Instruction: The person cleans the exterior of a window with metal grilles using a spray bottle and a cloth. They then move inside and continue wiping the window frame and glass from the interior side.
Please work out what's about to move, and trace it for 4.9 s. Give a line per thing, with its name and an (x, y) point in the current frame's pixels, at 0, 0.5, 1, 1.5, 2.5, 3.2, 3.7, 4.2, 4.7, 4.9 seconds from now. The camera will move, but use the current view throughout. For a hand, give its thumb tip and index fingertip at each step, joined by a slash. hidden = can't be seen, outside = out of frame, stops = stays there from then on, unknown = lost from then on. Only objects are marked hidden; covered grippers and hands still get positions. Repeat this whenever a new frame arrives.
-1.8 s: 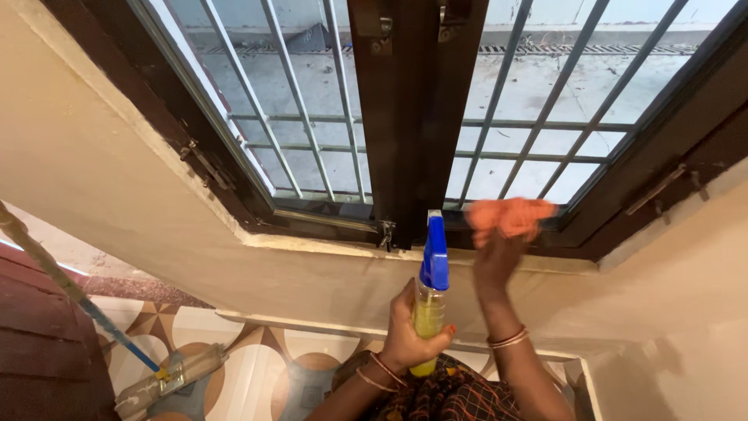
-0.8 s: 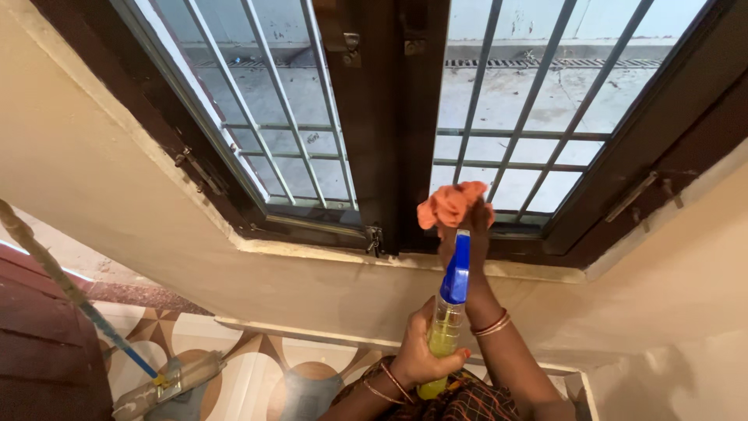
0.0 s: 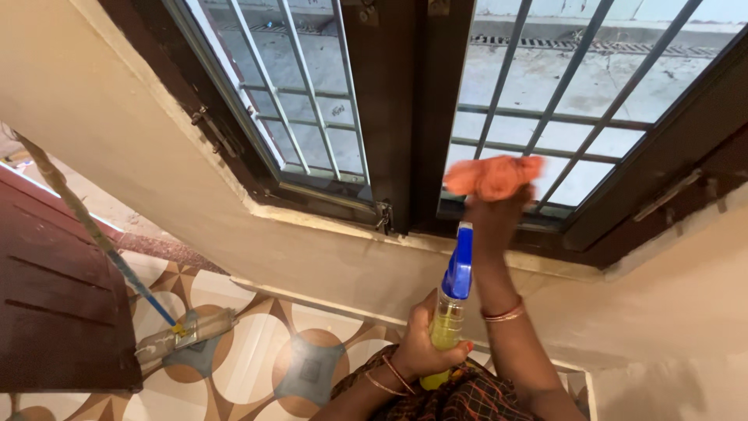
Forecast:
spray bottle with blue nozzle and yellow liquid: (450, 304) (439, 313) (440, 320) (427, 324) (423, 321) (430, 314) (433, 313) (437, 311) (427, 311) (439, 314)
orange cloth: (493, 178) (458, 209) (549, 222) (456, 219) (547, 217) (475, 210) (522, 211) (551, 195) (521, 182) (488, 178)
left hand: (466, 345)/(465, 295) (460, 353)/(453, 299) (465, 358)/(455, 316) (454, 359)/(443, 320) (449, 354)/(440, 319) (455, 349)/(445, 312) (454, 347)/(447, 297) (459, 346)/(453, 302) (449, 342)/(440, 292) (460, 350)/(449, 308)
right hand: (479, 197)/(499, 163) (454, 221)/(464, 195) (542, 231)/(552, 214) (445, 228)/(447, 218) (523, 215)/(538, 209) (467, 210)/(471, 198) (492, 217)/(500, 200) (521, 203)/(534, 185) (495, 205)/(504, 169) (474, 196)/(467, 170)

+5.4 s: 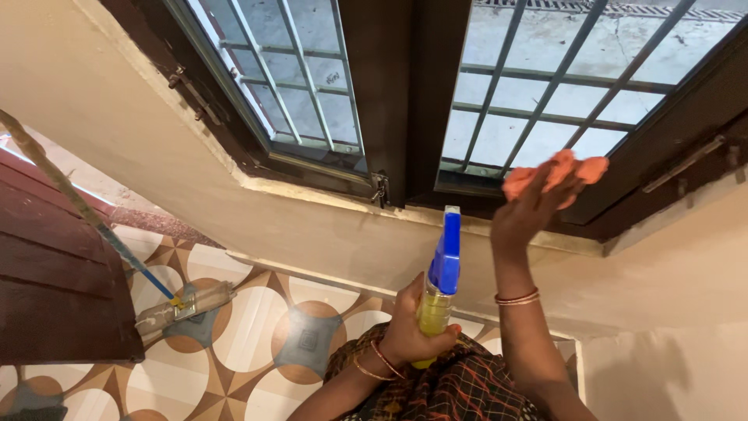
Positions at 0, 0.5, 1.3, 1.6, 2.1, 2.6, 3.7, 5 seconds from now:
spray bottle with blue nozzle and yellow liquid: (437, 294) (433, 298) (433, 303) (438, 302) (438, 302) (440, 298) (413, 278) (425, 281)
orange cloth: (555, 177) (494, 176) (472, 177) (557, 189) (467, 179) (546, 187) (474, 171) (561, 178)
left hand: (458, 329)/(452, 284) (456, 332)/(449, 286) (454, 337)/(447, 292) (460, 338)/(453, 286) (459, 338)/(450, 284) (460, 333)/(454, 288) (432, 313)/(427, 274) (439, 317)/(438, 276)
right hand: (528, 185)/(549, 162) (483, 183)/(485, 157) (460, 190)/(462, 166) (533, 202)/(561, 179) (450, 193)/(446, 168) (523, 198)/(543, 171) (466, 184)/(460, 155) (524, 181)/(538, 158)

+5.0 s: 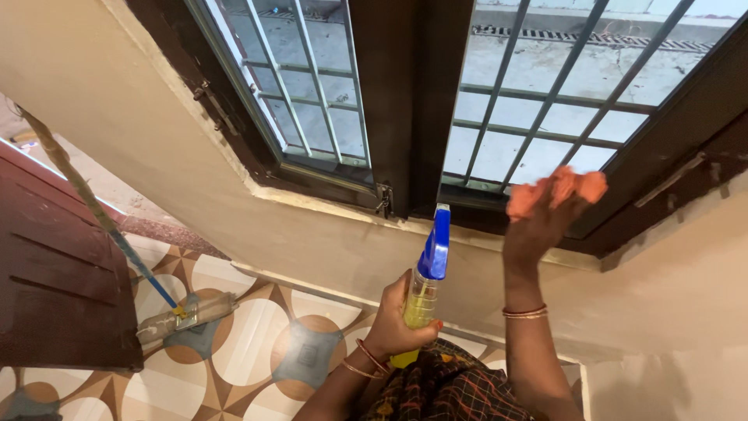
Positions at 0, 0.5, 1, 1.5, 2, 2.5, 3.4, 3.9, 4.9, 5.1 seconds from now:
spray bottle with blue nozzle and yellow liquid: (424, 288) (418, 291) (436, 294) (426, 295) (434, 296) (434, 296) (437, 294) (436, 299) (432, 300) (424, 300)
orange cloth: (556, 192) (462, 190) (544, 210) (471, 198) (560, 200) (475, 183) (469, 188) (559, 196) (530, 201) (467, 194)
left hand: (438, 323)/(437, 283) (432, 327)/(430, 285) (448, 331)/(447, 290) (440, 329)/(433, 294) (444, 332)/(441, 293) (442, 330)/(431, 297) (443, 330)/(432, 296) (446, 334)/(442, 296) (445, 333)/(442, 296) (439, 333)/(434, 291)
right hand: (521, 195)/(534, 172) (449, 203)/(459, 175) (526, 209)/(524, 208) (447, 206)/(453, 199) (535, 204)/(536, 195) (458, 194)/(469, 175) (469, 195)/(497, 172) (536, 201)/(577, 182) (514, 199)/(556, 182) (447, 203)/(461, 182)

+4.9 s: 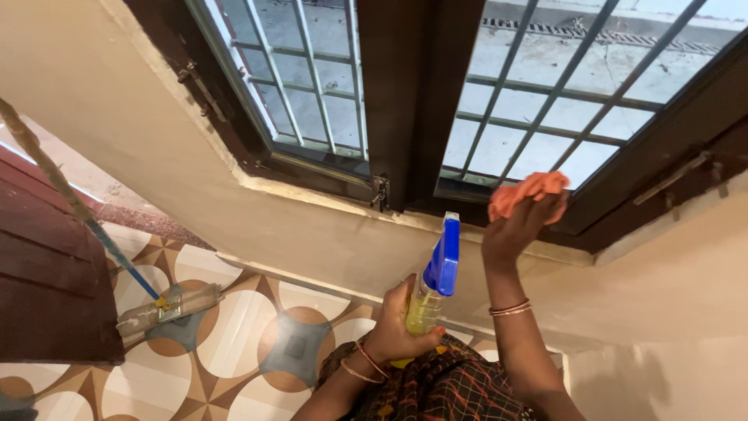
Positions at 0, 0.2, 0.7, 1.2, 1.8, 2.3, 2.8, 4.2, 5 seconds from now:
spray bottle with blue nozzle and yellow liquid: (429, 296) (421, 295) (438, 295) (419, 292) (425, 296) (413, 281) (401, 287) (413, 283) (419, 289)
orange cloth: (528, 196) (464, 188) (544, 198) (459, 187) (533, 201) (465, 195) (505, 203) (536, 211) (504, 205)
left hand: (442, 329)/(439, 291) (435, 329)/(431, 287) (447, 330)/(448, 294) (437, 326)/(428, 291) (440, 330)/(437, 289) (422, 316)/(425, 278) (403, 320)/(415, 286) (412, 318)/(429, 279) (418, 323)/(435, 286)
right hand: (513, 194)/(555, 178) (443, 197)/(458, 175) (524, 202)/(538, 188) (441, 200)/(449, 180) (533, 212)/(537, 196) (457, 200)/(470, 190) (501, 199)/(520, 192) (530, 215)/(541, 198) (499, 206)/(509, 193)

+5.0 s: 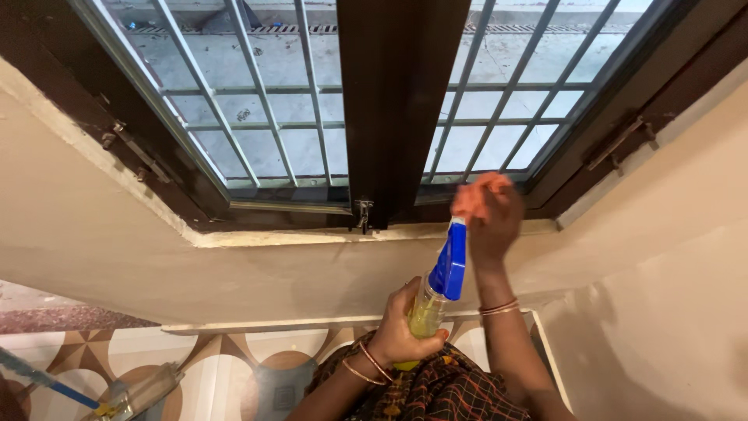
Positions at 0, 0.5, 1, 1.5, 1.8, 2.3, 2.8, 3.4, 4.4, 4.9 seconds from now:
orange cloth: (482, 196) (428, 210) (515, 196) (433, 209) (521, 188) (445, 180) (485, 172) (529, 172) (499, 194) (477, 201)
right hand: (477, 199)/(483, 185) (437, 208)/(429, 192) (519, 199)/(524, 182) (434, 206)/(437, 195) (519, 187)/(527, 175) (433, 180)/(447, 168) (492, 170)/(495, 165) (527, 176)/(548, 154) (487, 205)/(495, 187) (451, 205)/(458, 203)

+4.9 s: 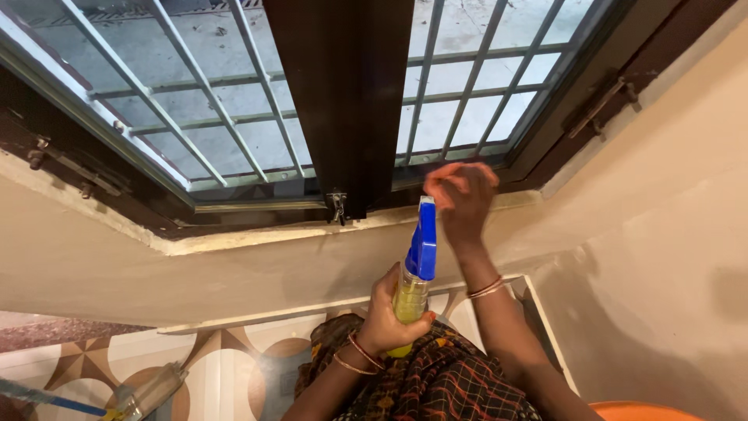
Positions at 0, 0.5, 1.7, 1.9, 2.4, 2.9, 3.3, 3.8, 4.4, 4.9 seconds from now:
spray bottle with blue nozzle and yellow liquid: (414, 282) (418, 283) (400, 294) (408, 292) (411, 274) (420, 270) (412, 268) (408, 272) (410, 274) (423, 274)
orange cloth: (458, 182) (436, 190) (446, 190) (493, 182) (420, 186) (511, 134) (421, 162) (447, 160) (499, 148) (411, 187)
left hand: (431, 314)/(426, 280) (432, 317)/(430, 278) (420, 326)/(415, 287) (426, 325)/(423, 281) (431, 307)/(422, 268) (439, 301)/(432, 262) (434, 297)/(421, 262) (432, 298)/(416, 266) (438, 300)/(420, 267) (450, 298)/(431, 261)
right hand: (431, 189)/(438, 186) (421, 200)/(429, 183) (448, 204)/(445, 178) (492, 188)/(495, 163) (413, 205)/(419, 184) (505, 157)/(531, 116) (405, 177)/(401, 154) (418, 180)/(452, 141) (479, 160)/(521, 133) (406, 195)/(398, 185)

